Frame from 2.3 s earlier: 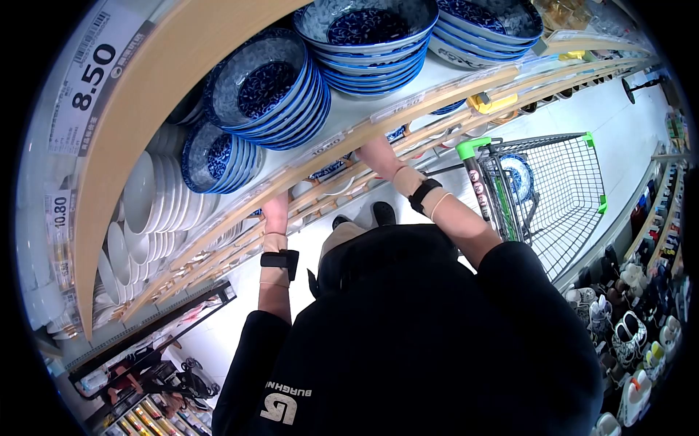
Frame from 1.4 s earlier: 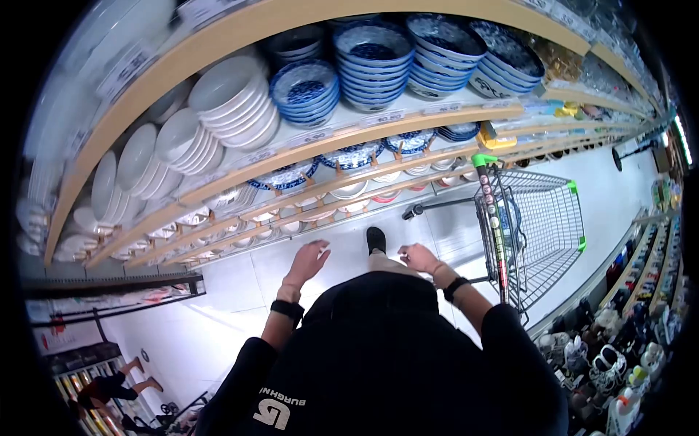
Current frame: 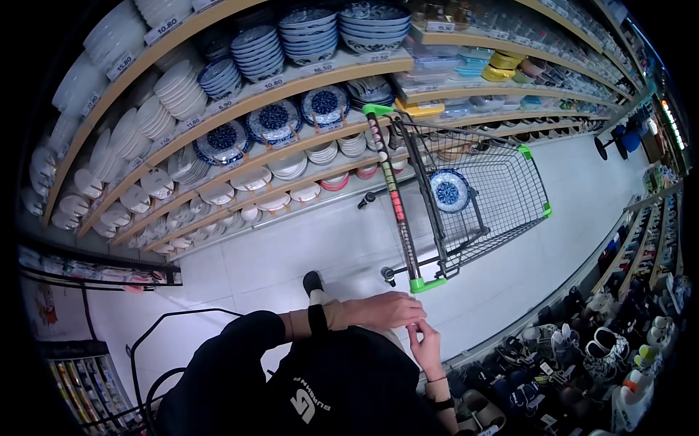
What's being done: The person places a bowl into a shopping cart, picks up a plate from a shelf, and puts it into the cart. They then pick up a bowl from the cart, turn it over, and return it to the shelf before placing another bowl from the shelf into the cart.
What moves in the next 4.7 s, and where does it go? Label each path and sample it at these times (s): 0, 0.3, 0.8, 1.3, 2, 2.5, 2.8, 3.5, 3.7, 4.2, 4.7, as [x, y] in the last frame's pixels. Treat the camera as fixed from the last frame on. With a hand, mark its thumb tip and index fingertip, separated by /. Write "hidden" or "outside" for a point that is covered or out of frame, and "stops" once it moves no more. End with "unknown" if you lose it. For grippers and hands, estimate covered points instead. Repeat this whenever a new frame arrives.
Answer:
blue and white patterned deep plate: [448, 192] [448, 192] [448, 192] [448, 192] [448, 192] [448, 189] [455, 191] [499, 188] [511, 183] [507, 182] [536, 181]
left hand: [413, 322]/[417, 316] [446, 265]/[450, 255] [448, 246]/[446, 230] [465, 225]/[458, 216] [445, 199]/[440, 208] [441, 204]/[438, 212] [441, 199]/[437, 205] [489, 175]/[478, 184] [503, 167]/[487, 176] [488, 174]/[482, 172] [512, 155]/[518, 138]
right hand: [411, 327]/[413, 322] [455, 288]/[458, 279] [451, 269]/[451, 263] [476, 213]/[476, 209] [469, 193]/[473, 193] [464, 187]/[466, 188] [472, 189]/[473, 190] [517, 188]/[513, 188] [526, 188]/[522, 186] [527, 184]/[522, 180] [560, 186]/[569, 174]

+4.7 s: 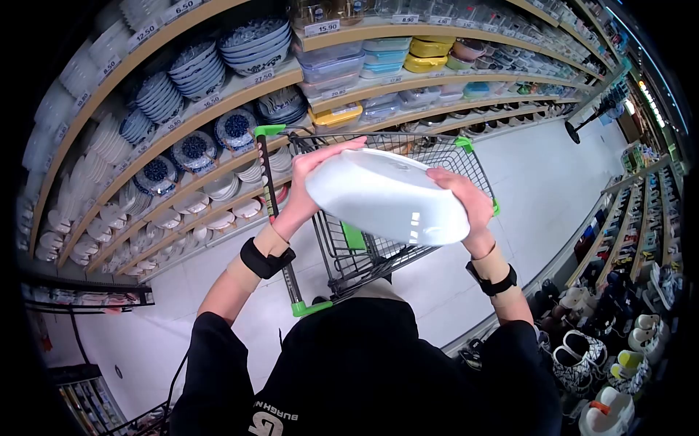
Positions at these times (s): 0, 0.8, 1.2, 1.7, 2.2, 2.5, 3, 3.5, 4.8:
blue and white patterned deep plate: [387, 196] [483, 153] [488, 145] [487, 143] [472, 142] [454, 134] [440, 168] [445, 166] [426, 173]
left hand: [353, 167]/[360, 144] [455, 115]/[451, 92] [463, 106]/[458, 85] unknown
right hand: [434, 196]/[442, 178] [518, 159]/[525, 154] [522, 156]/[528, 150] [520, 156]/[527, 148] [505, 139]/[509, 121] [486, 131]/[481, 126] [464, 147]/[457, 144] [448, 174]/[435, 183] [454, 165]/[446, 167]

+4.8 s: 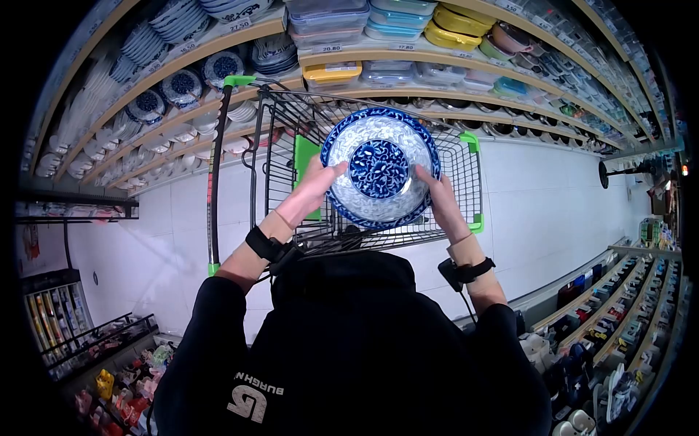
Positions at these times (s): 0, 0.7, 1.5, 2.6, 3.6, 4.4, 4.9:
blue and white patterned deep plate: [380, 168] [386, 188] [380, 175] [325, 236] [143, 287] [113, 169] [118, 131]
left hand: [349, 163]/[351, 154] [351, 162]/[360, 137] [345, 172]/[335, 173] [289, 234]/[295, 228] [137, 299]/[138, 290] [105, 181]/[105, 171] [111, 133]/[110, 124]
right hand: [419, 168]/[414, 166] [435, 184]/[436, 171] [415, 180]/[415, 176] [361, 230]/[368, 221] [143, 272]/[149, 266] [122, 158]/[123, 150] [131, 122]/[126, 113]

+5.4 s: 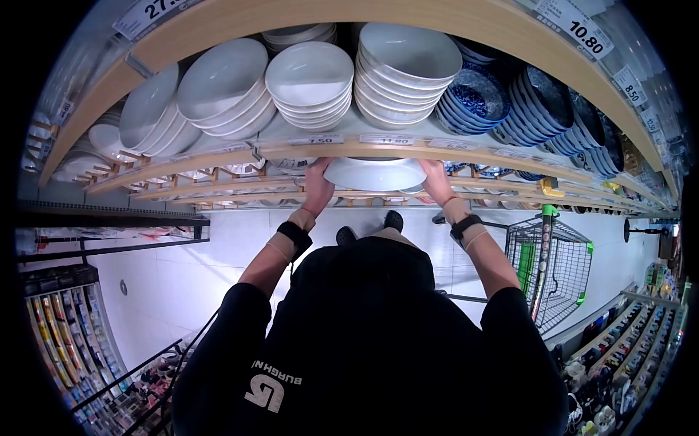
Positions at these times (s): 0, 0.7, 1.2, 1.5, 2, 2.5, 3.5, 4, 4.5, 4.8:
blue and white patterned deep plate: [375, 173] [370, 163] [372, 164] [372, 163] [372, 163] [370, 162] stops
left hand: [334, 166]/[337, 155] [338, 159]/[339, 150] [342, 152]/[341, 144] [343, 150]/[341, 143] [339, 153]/[340, 145] [333, 151]/[334, 142] stops
right hand: [417, 171]/[412, 156] [412, 153]/[415, 145] [415, 153]/[417, 147] [415, 153]/[417, 146] [412, 152]/[415, 149] [413, 152]/[417, 149] [411, 148]/[417, 142] [413, 149]/[419, 146] [417, 150]/[421, 146] [419, 152]/[424, 146]

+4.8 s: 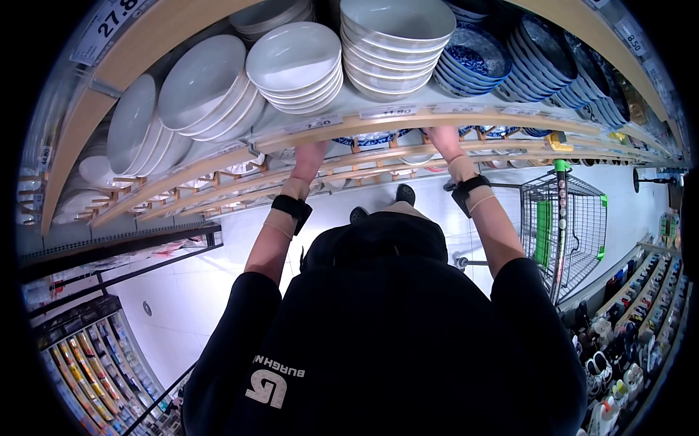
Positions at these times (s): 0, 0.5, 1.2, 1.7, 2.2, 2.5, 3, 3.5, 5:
right hand: [422, 120]/[426, 114] [425, 122]/[427, 117] [422, 120]/[425, 113] [407, 118]/[410, 114] [408, 117]/[410, 113] [415, 117]/[417, 113] [417, 118]/[419, 111] [424, 120]/[426, 113] [426, 122]/[427, 118]

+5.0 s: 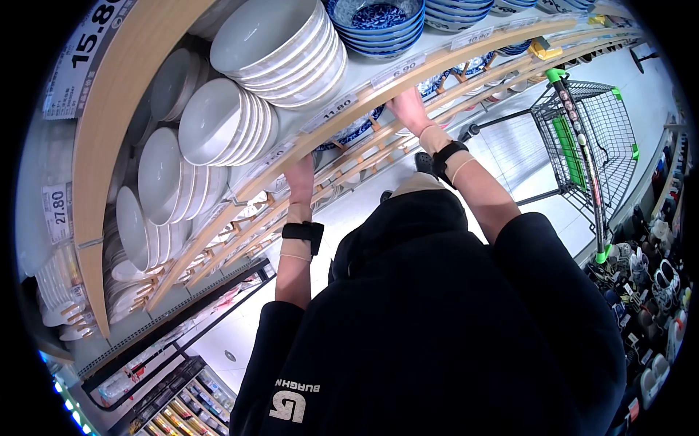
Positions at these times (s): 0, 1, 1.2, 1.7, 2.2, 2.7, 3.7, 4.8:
blue and white patterned deep plate: [352, 130] [349, 134] [353, 131] [372, 121] [384, 116] [381, 119] [326, 152] [315, 156]
left hand: [307, 143]/[302, 136] [329, 127]/[325, 122] [337, 127]/[330, 119] [356, 116]/[345, 107] [395, 104]/[394, 88] [393, 103]/[394, 88] [335, 151]/[320, 151] [324, 151]/[311, 149]
right hand: [389, 95]/[388, 90] [341, 115]/[341, 107] [350, 109]/[349, 101] [396, 92]/[393, 89] [392, 112]/[391, 102] [387, 114]/[387, 104] [339, 145]/[311, 150] [316, 161]/[301, 159]

